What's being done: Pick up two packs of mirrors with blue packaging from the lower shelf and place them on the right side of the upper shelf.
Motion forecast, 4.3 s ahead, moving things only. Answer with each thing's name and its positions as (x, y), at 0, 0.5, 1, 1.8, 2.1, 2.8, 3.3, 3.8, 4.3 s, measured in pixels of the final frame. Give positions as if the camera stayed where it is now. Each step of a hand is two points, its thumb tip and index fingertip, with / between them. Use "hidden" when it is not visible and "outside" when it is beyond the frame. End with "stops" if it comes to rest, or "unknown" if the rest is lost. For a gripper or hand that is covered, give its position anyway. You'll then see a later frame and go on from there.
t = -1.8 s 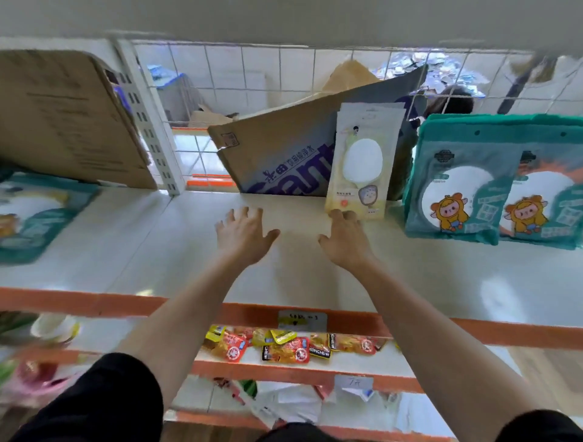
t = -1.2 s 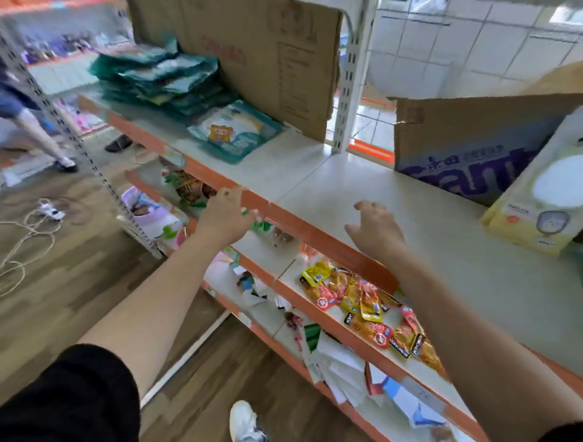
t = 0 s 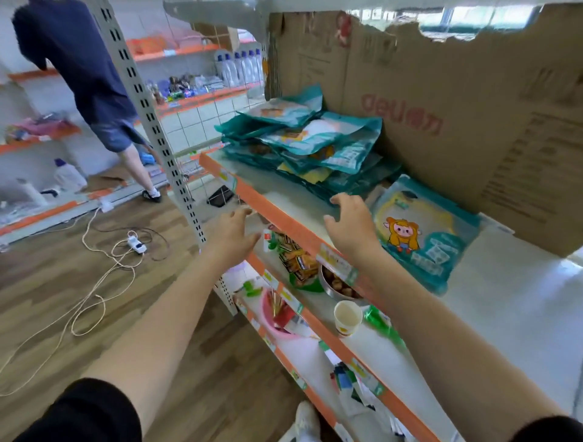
teal pack with orange mirror: (284, 109) (284, 109) (284, 106) (291, 114) (300, 112) (387, 148) (514, 245) outside outside
teal pack with orange mirror: (312, 134) (312, 134) (311, 134) (312, 133) (325, 132) (452, 183) outside outside hidden
left hand: (259, 231)/(250, 211) (257, 141)/(249, 130) (258, 101)/(255, 94) (266, 109)/(272, 108) (273, 106)/(277, 95) (349, 122)/(351, 126) (467, 207)/(471, 208) outside outside
right hand: (328, 214)/(331, 198) (331, 146)/(338, 140) (324, 132)/(353, 122) (326, 134)/(329, 135) (342, 132)/(343, 128) (493, 201)/(505, 197) outside unknown

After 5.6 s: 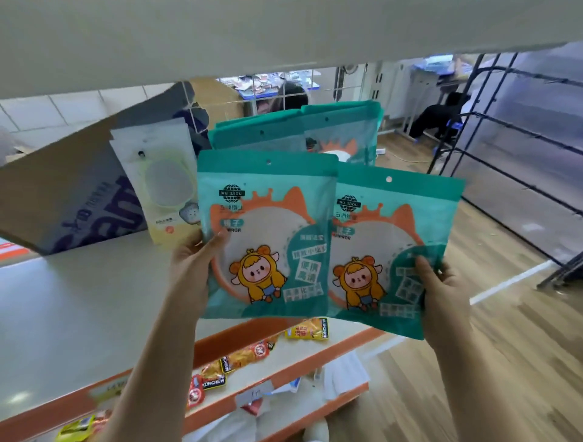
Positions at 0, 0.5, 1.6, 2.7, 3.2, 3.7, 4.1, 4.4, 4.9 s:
teal pack with orange mirror: (267, 235) (264, 201) (259, 208) (254, 196) (264, 198) (264, 198) hidden hidden hidden
teal pack with orange mirror: (387, 248) (361, 188) (353, 173) (354, 158) (349, 167) hidden hidden hidden hidden
left hand: (229, 234)/(228, 230) (235, 191)/(235, 188) (267, 216)/(243, 211) (275, 212)/(245, 195) (231, 274)/(199, 262) outside outside outside unknown
right hand: (415, 253)/(412, 253) (386, 190)/(384, 194) (365, 189)/(368, 177) (350, 203)/(357, 181) (288, 247)/(284, 224) (107, 391)/(103, 354) outside outside outside

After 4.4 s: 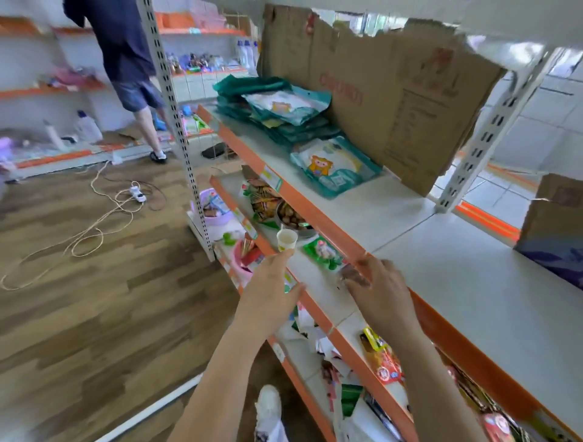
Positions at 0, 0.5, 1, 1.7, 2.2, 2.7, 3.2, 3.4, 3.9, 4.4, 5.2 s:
teal pack with grey mirror: hidden hidden (259, 89) (259, 89) (270, 85) (271, 85) (271, 73) (269, 82) (274, 106) (263, 96) (293, 121)
teal pack with orange mirror: (291, 104) (291, 104) (291, 104) (291, 104) (295, 115) (294, 114) (294, 115) (301, 116) (296, 113) (281, 98) (307, 177)
left hand: (305, 277)/(296, 242) (255, 176)/(251, 154) (228, 137)/(227, 126) (229, 89)/(232, 82) (262, 90)/(258, 92) (270, 93)/(268, 91) (273, 80)/(268, 82) (284, 75)/(284, 83) (278, 92)/(281, 89) (265, 84)/(265, 84) (296, 108)/(293, 103)
right hand: (349, 276)/(357, 259) (283, 175)/(291, 165) (267, 130)/(275, 125) (282, 106)/(289, 103) (298, 110)/(319, 112) (298, 106)/(321, 108) (299, 106)/(321, 109) (300, 106)/(320, 111) (302, 106)/(306, 106) (276, 93)/(295, 107) (300, 205)/(303, 191)

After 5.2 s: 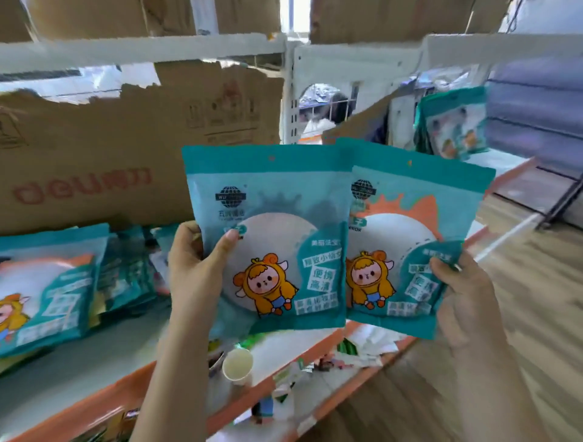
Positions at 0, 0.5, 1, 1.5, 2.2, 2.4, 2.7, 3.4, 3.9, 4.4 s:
teal pack with grey mirror: (271, 239) (403, 230) (471, 199) (474, 195) (463, 175) (446, 173) (424, 164) (399, 161) (394, 158) (391, 157)
teal pack with orange mirror: (405, 239) outside outside outside outside (576, 130) (535, 122) (487, 122) (487, 119) (482, 117)
left hand: (235, 228)/(221, 228) (404, 207)/(395, 204) (477, 174)/(469, 170) (491, 163)/(484, 159) (514, 143)/(507, 142) (496, 140)/(493, 137) (465, 133)/(465, 129) (453, 147)/(441, 136) (448, 152)/(445, 127) (444, 155)/(442, 131)
right hand: (425, 259)/(427, 246) outside outside outside outside (575, 140)/(563, 146) (532, 133)/(530, 132) (484, 128)/(482, 124) (471, 151)/(481, 122) (465, 148)/(475, 124)

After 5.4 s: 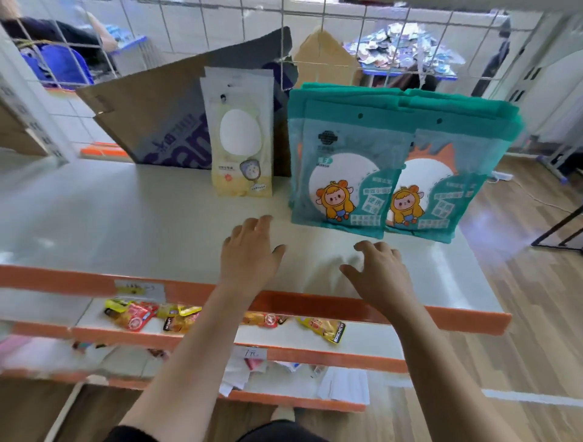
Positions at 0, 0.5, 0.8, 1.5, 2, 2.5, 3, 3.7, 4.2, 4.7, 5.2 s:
left hand: (285, 238)/(268, 207) (109, 329)/(72, 293) outside outside outside outside outside outside outside outside outside
right hand: (340, 259)/(356, 239) (201, 293)/(211, 266) (38, 312)/(69, 283) outside outside outside outside outside outside outside outside

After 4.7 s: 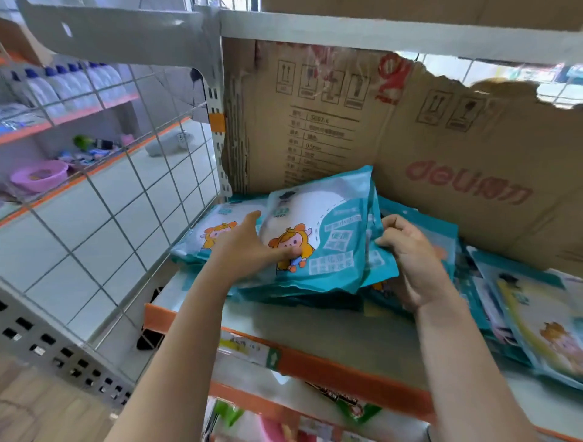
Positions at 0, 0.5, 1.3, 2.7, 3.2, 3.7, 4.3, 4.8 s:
teal packs with dark grey mirror: (310, 232) (321, 227) (576, 322) outside outside outside outside outside
teal pack with dark grey mirror: (375, 246) (394, 254) outside hidden hidden hidden outside outside
left hand: (300, 247)/(260, 209) (323, 244)/(275, 189) outside/(580, 295) outside outside outside outside outside
right hand: (369, 238)/(377, 232) (373, 242)/(356, 233) outside unknown

